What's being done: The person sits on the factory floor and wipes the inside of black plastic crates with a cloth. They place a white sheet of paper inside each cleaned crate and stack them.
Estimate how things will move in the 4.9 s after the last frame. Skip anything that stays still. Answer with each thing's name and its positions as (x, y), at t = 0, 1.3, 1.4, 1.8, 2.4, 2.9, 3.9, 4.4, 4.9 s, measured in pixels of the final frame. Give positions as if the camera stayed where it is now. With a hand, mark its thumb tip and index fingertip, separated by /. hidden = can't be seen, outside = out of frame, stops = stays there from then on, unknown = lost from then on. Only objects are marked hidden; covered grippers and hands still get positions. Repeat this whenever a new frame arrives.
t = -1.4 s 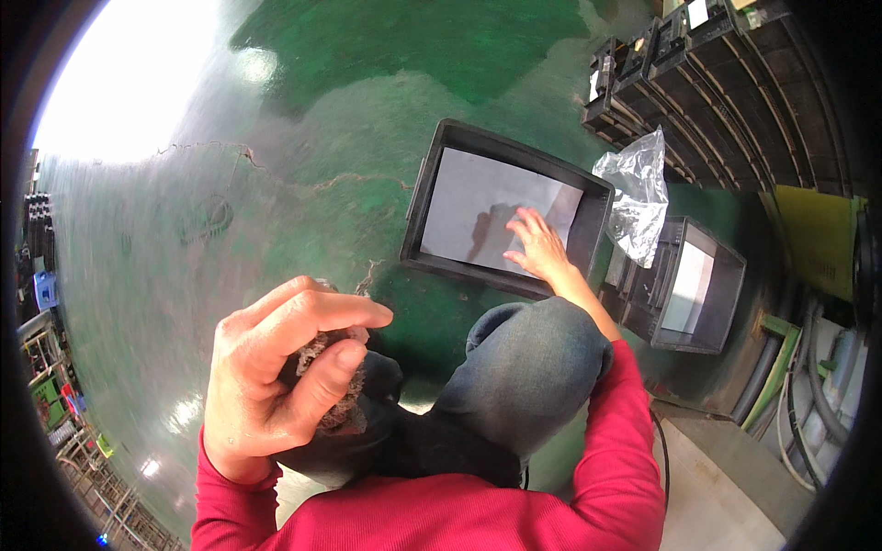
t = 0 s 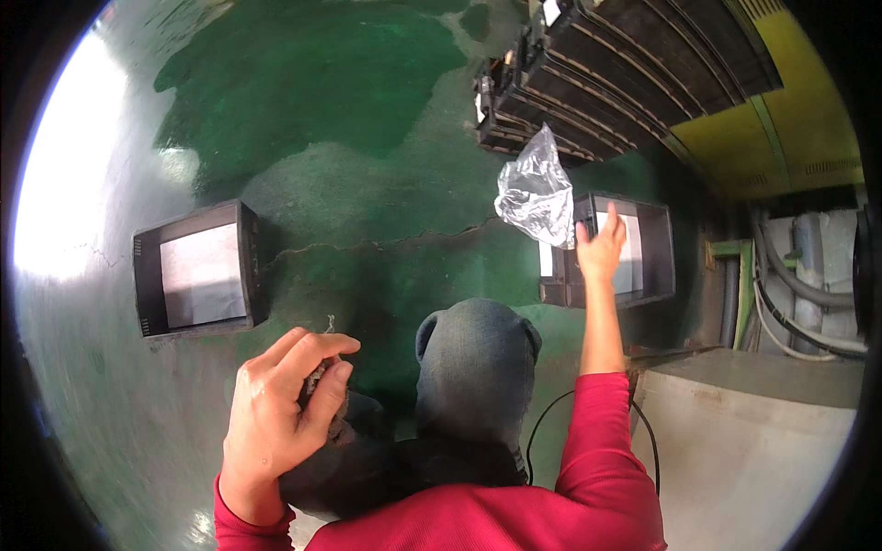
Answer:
black plastic crate: (624, 252) (372, 229) (400, 254) (400, 254) (400, 254) (400, 254) (405, 214) (436, 171) (414, 233)
white paper sheet: (624, 253) (624, 253) (624, 253) (403, 261) (558, 200) (596, 279) stops
gray wiping cloth: (324, 390) (295, 413) (297, 412) (308, 379) (319, 367) (329, 378) (321, 405) (278, 391) (262, 280)
left hand: (341, 367)/(347, 350) (305, 396)/(307, 377) (306, 395)/(309, 376) (332, 372)/(338, 349) (337, 347)/(340, 327) (348, 357)/(348, 334) (338, 392)/(338, 370) (269, 346)/(272, 315) (228, 213)/(254, 208)
right hand: (580, 229)/(614, 206) (327, 289)/(334, 269) (355, 252)/(361, 242) (446, 264)/(433, 221) (612, 240)/(618, 223) (527, 273)/(533, 243) (515, 259)/(492, 273) (536, 175)/(510, 188) (455, 303)/(455, 282)

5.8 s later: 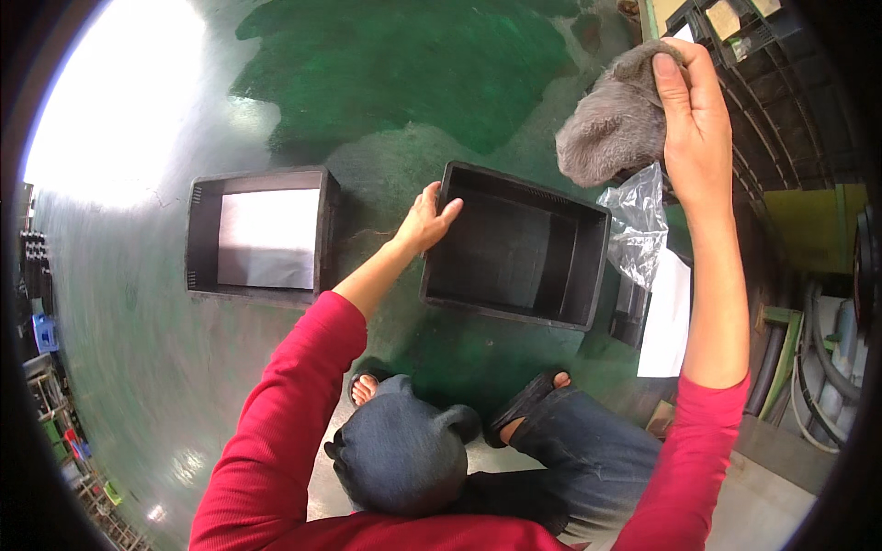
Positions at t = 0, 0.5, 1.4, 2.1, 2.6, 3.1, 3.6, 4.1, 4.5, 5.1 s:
black plastic crate: (515, 247) (509, 245) (522, 245) (521, 245) (512, 240) (527, 236) (527, 234) (534, 234) (532, 234) (525, 232)
gray wiping cloth: (616, 121) (506, 251) (558, 253) (545, 297) (483, 291) (493, 224) (486, 218) (559, 281) (490, 236) (442, 218)
left hand: (453, 200)/(432, 181) (445, 205)/(434, 190) (449, 209)/(435, 192) (449, 205)/(435, 190) (444, 206)/(430, 191) (457, 200)/(441, 186) (459, 197)/(443, 183) (464, 199)/(449, 184) (465, 200)/(450, 187) (452, 198)/(463, 190)
right hand: (660, 56)/(646, 48) (552, 233)/(568, 217) (565, 238)/(571, 235) (551, 295)/(555, 297) (503, 276)/(506, 277) (506, 236)/(505, 204) (467, 234)/(461, 225) (563, 283)/(559, 275) (509, 239)/(508, 227) (458, 225)/(457, 208)

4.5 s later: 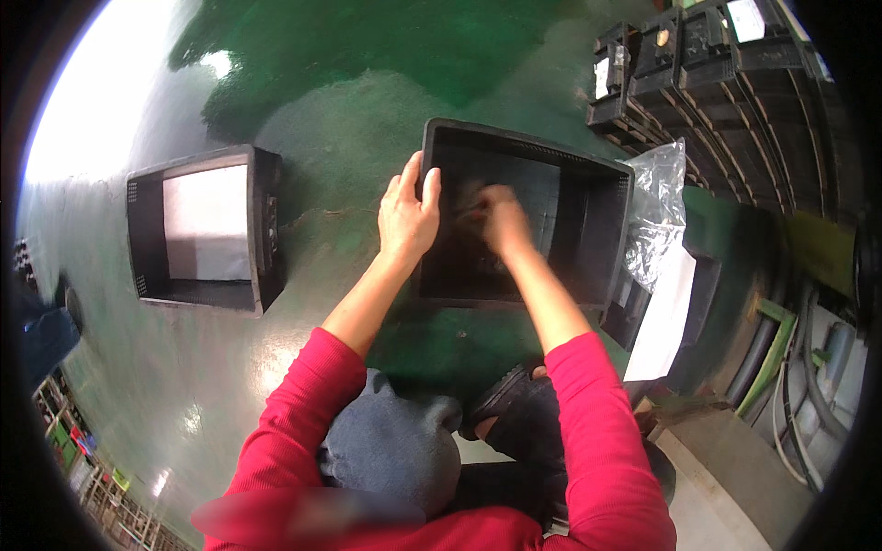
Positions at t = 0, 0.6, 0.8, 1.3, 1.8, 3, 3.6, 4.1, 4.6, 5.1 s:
black plastic crate: (524, 218) (513, 213) (522, 220) (507, 288) (506, 256) (503, 242) (503, 241) (505, 246) (497, 245) (512, 251)
gray wiping cloth: (473, 207) (406, 197) (437, 131) (470, 276) (398, 156) (604, 181) (427, 323) (565, 213) (462, 231) (448, 210)
left hand: (438, 173)/(421, 153) (424, 167)/(439, 154) (419, 163)/(436, 155) (439, 214)/(449, 211) (422, 209)/(408, 185) (406, 202)/(391, 179) (413, 203)/(399, 178) (416, 205)/(401, 179) (411, 204)/(399, 178) (428, 210)/(415, 184)
right hand: (496, 212)/(495, 196) (427, 207)/(426, 186) (443, 162)/(449, 144) (465, 279)/(475, 264) (404, 145)/(417, 140) (603, 187)/(612, 181) (401, 333)/(409, 336) (559, 228)/(560, 218) (477, 223)/(479, 218) (461, 214)/(462, 206)

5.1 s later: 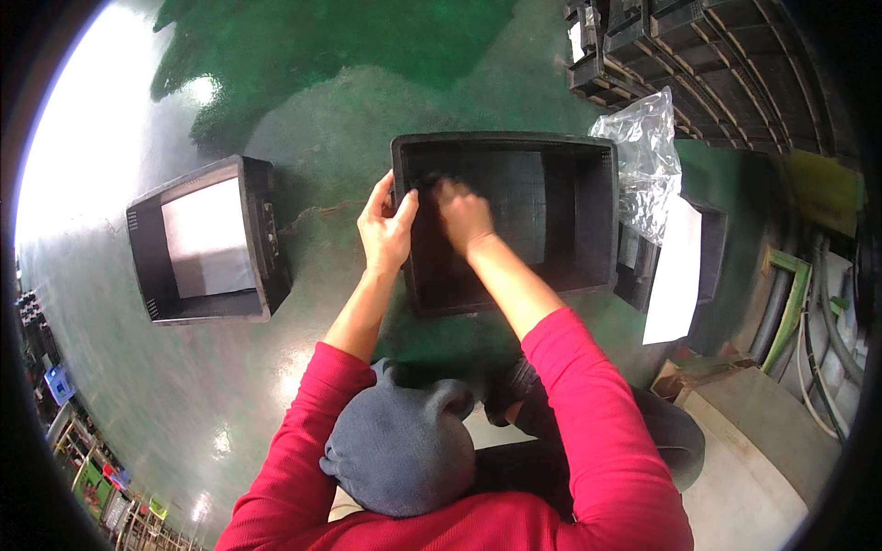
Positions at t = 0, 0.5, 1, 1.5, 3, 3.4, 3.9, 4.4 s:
black plastic crate: (504, 222) (510, 224) (503, 216) (502, 212) (426, 180) (457, 132) (430, 158) (420, 173)
gray wiping cloth: (437, 193) (437, 167) (502, 214) (503, 239) (690, 267) (686, 268) (686, 307) (621, 293)
left hand: (414, 194)/(399, 172) (414, 194)/(401, 172) (411, 189)/(399, 172) (408, 188)/(396, 171) (308, 250)/(329, 240) (330, 219)/(331, 226) (398, 279)/(396, 269) (610, 302)/(594, 286)
right hand: (451, 194)/(451, 187) (435, 174)/(441, 168) (522, 225)/(514, 224) (519, 235)/(517, 234) (736, 283)/(732, 274) (712, 289)/(705, 288) (732, 296)/(729, 292) (667, 328)/(685, 302)

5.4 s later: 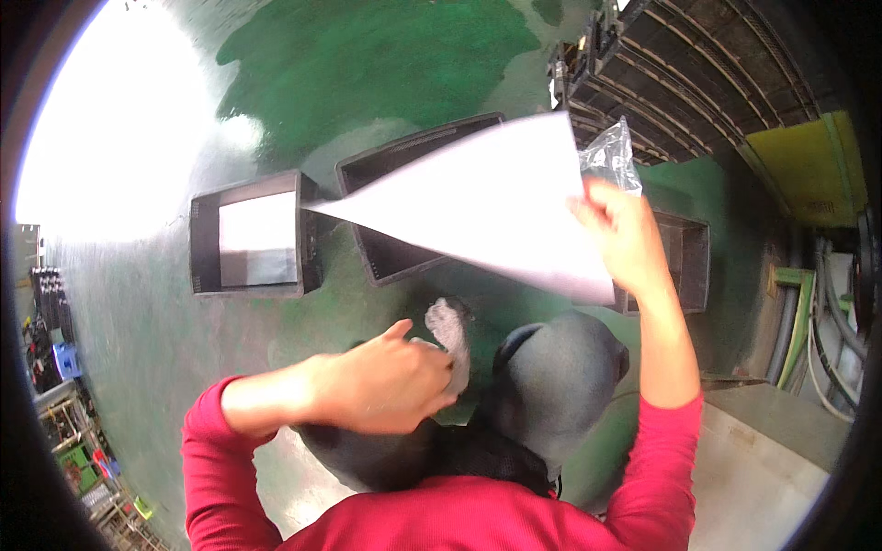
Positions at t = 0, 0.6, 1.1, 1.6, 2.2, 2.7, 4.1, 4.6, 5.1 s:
black plastic crate: (420, 197) (420, 197) (420, 197) (445, 191) (292, 223) (234, 243) (204, 237) stops
black plastic crate: (671, 264) (671, 264) (671, 264) (671, 264) hidden hidden (700, 264) (534, 202) (517, 170)
white paper sheet: (489, 207) (452, 207) (446, 204) (200, 235) stops
gray wiping cloth: (446, 340) (406, 333) (404, 354) (399, 362) (380, 367) (355, 374) (407, 329) (434, 371) (373, 397)
left hand: (442, 406)/(424, 387) (406, 406)/(401, 378) (420, 426)/(414, 398) (429, 433)/(419, 407) (436, 427)/(425, 402) (415, 442)/(408, 420) (389, 374)/(390, 354) (414, 414)/(415, 389) (326, 398)/(342, 347)
right hand: (579, 200)/(579, 197) (509, 162)/(507, 157) (504, 172)/(507, 169) (527, 164)/(543, 134) (382, 193)/(400, 186) (287, 224)/(305, 222) (752, 325)/(740, 318) (611, 260)/(585, 249) (623, 191)/(597, 184)

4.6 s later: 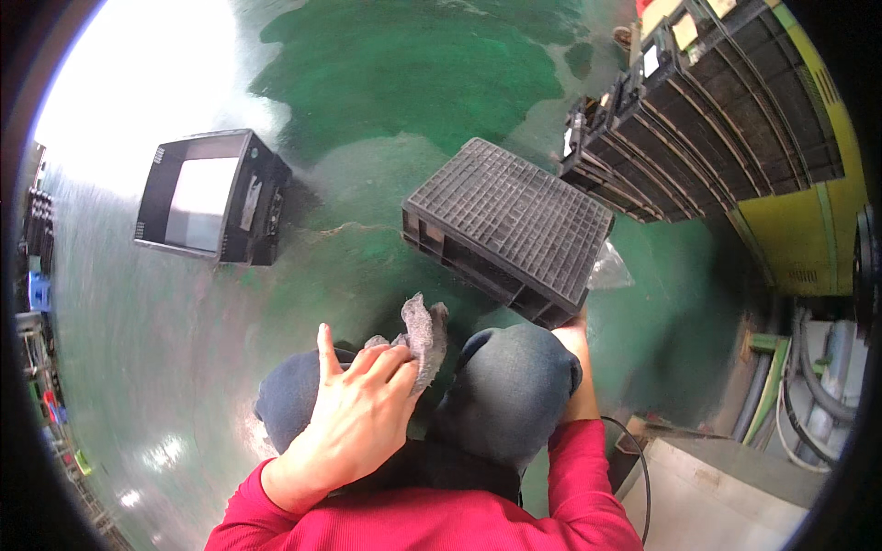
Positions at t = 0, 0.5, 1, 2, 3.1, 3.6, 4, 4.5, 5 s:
black plastic crate: (507, 230) (500, 196) (456, 241) (460, 251) (445, 245) stops
gray wiping cloth: (419, 340) (385, 333) (219, 209) (490, 226) (407, 214) (408, 216) (483, 219) (484, 280) (396, 258)
left hand: (396, 378)/(401, 354) (349, 325)/(363, 290) (224, 201)/(220, 161) (408, 191)/(406, 172) (371, 236)/(360, 202) (370, 232)/(360, 198) (363, 232)/(354, 198) (366, 232)/(357, 196) (369, 230)/(363, 192)
right hand: (569, 287)/(547, 277) (586, 224)/(565, 218) (496, 322)/(494, 305) (497, 189)/(502, 199) (408, 234)/(398, 209) (384, 224)/(392, 202) (482, 228)/(481, 215) (485, 290)/(481, 286) (382, 280)/(381, 271)

